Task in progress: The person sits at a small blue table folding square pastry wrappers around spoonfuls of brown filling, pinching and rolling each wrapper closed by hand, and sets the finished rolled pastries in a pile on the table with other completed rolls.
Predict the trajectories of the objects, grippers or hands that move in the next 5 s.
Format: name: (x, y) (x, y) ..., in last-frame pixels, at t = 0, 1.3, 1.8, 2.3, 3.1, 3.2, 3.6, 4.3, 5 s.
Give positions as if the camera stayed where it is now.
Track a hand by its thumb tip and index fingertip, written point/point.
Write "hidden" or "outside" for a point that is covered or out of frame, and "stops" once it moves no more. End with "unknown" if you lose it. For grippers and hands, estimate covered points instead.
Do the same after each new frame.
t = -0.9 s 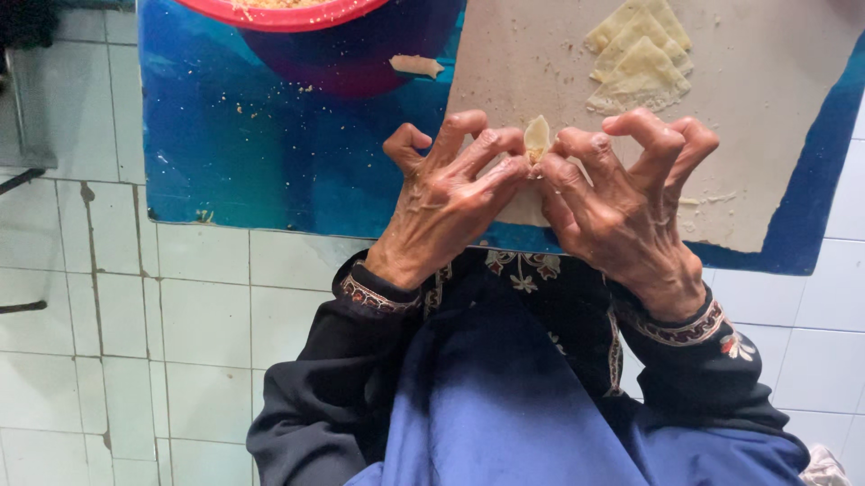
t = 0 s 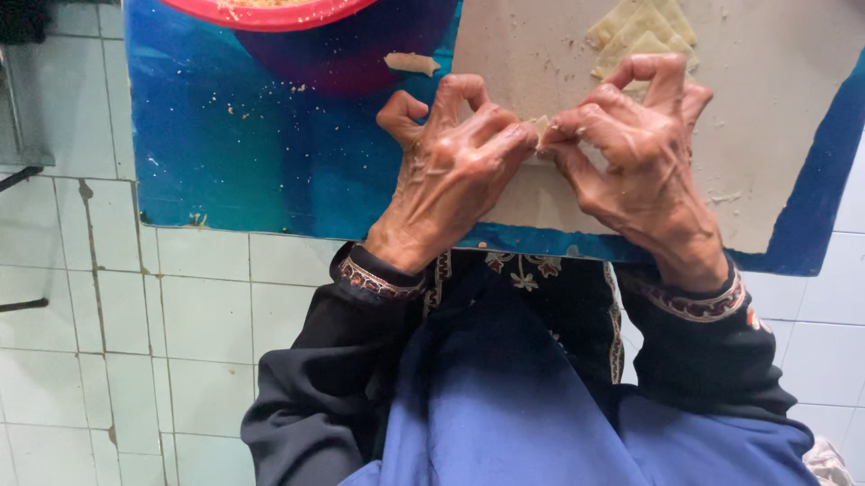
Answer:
rolled pastry wrapper with filling: (538, 132) (545, 139) (549, 130) (533, 116) (541, 84) (539, 69) (539, 91) (382, 73) (377, 73)
flat square pastry wrapper: (643, 57) (643, 57) (643, 57) (643, 57) (643, 57) (643, 57) (643, 57) (643, 57) (670, 32)
left hand: (519, 147)/(523, 143) (512, 155)/(526, 128) (491, 145)/(522, 127) (516, 149)/(529, 65) (470, 123)/(524, 58) (471, 117)/(513, 52) (500, 119)/(516, 66) (378, 99)/(373, 66) (585, 116)/(646, 32)
right hand: (553, 147)/(555, 135) (565, 153)/(562, 139) (569, 137)/(569, 126) (559, 148)/(557, 118) (564, 137)/(566, 97) (563, 124)/(569, 82) (536, 102)/(542, 74) (658, 117)/(661, 106) (697, 72)/(702, 59)

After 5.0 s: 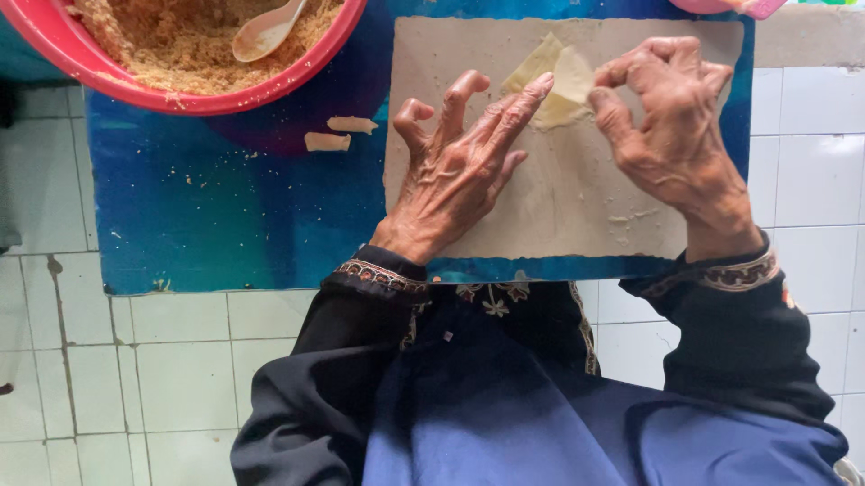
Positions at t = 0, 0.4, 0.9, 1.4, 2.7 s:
flat square pastry wrapper: (570, 81) (533, 93) (457, 196) (460, 205) (441, 186)
pale plastic spoon: (266, 34) (266, 34) hidden hidden outside
left hand: (517, 155)/(547, 84) (462, 174)/(429, 96) (431, 229)/(429, 225) (449, 261)/(445, 211) (444, 249)/(422, 180)
right hand: (604, 110)/(606, 99) (569, 117)/(569, 109) (485, 223)/(484, 212) (507, 202)/(522, 189) outside

